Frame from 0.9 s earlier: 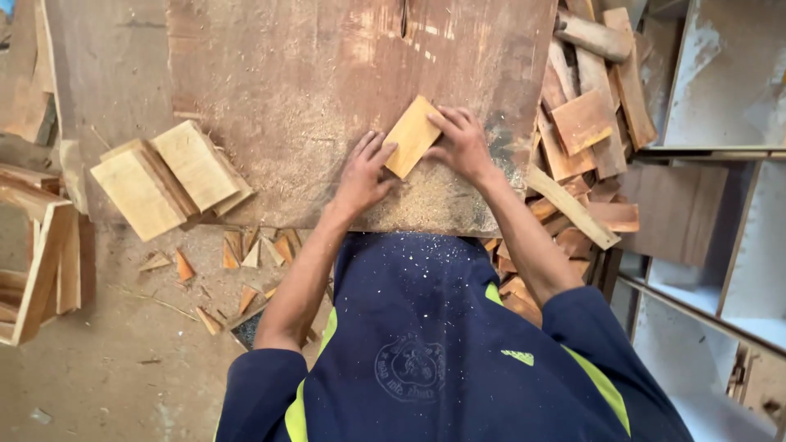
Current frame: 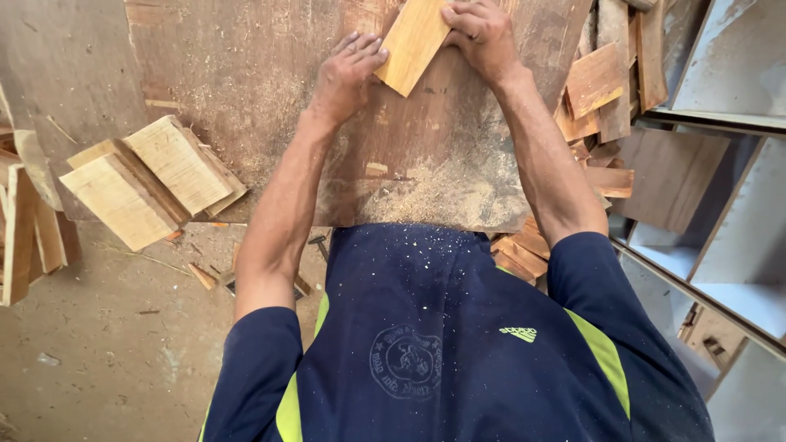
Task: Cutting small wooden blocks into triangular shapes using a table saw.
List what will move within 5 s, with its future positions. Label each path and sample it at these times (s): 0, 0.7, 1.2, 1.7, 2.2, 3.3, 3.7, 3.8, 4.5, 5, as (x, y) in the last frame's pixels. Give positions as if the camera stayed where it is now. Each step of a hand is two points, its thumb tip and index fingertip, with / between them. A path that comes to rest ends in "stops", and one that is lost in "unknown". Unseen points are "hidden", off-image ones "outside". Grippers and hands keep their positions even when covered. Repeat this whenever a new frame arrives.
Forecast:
small yellowish wooden block: (414, 43) (416, 9) outside outside (330, 218) hidden hidden hidden hidden hidden
small pale wooden block: (177, 165) (177, 165) (177, 165) (177, 165) (177, 165) (383, 142) (407, 129) (417, 107) (434, 22) (429, 4)
left hand: (371, 66)/(385, 53) (371, 39)/(387, 24) (368, 12)/outside (377, 31)/(380, 25) (331, 249)/(305, 214) (341, 145)/(344, 122) (379, 159)/(387, 115) (386, 136)/(391, 106) (395, 63)/(403, 39) (387, 41)/(401, 17)
right hand: (443, 34)/(445, 13) (448, 4)/outside outside (448, 1)/outside (360, 219)/(354, 200) (430, 161)/(444, 123) (431, 121)/(434, 88) (434, 98)/(434, 73) (454, 22)/outside (454, 6)/outside

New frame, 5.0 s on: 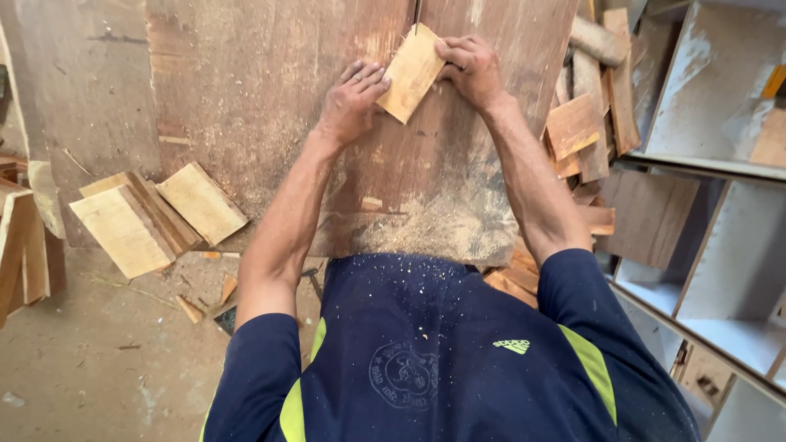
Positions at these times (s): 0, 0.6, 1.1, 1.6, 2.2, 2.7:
small pale wooden block: (411, 72) (409, 45) (410, 23) (411, 13) (331, 255) hidden
left hand: (374, 99)/(387, 79) (370, 66)/(386, 53) (371, 48)/(386, 33) (370, 34)/(388, 15) (339, 268)/(325, 230) (220, 245)/(172, 241)
right hand: (436, 71)/(436, 46) (442, 41)/(438, 18) (441, 16)/(438, 2) (441, 8)/outside (367, 247)/(363, 229) (368, 267)/(364, 245)

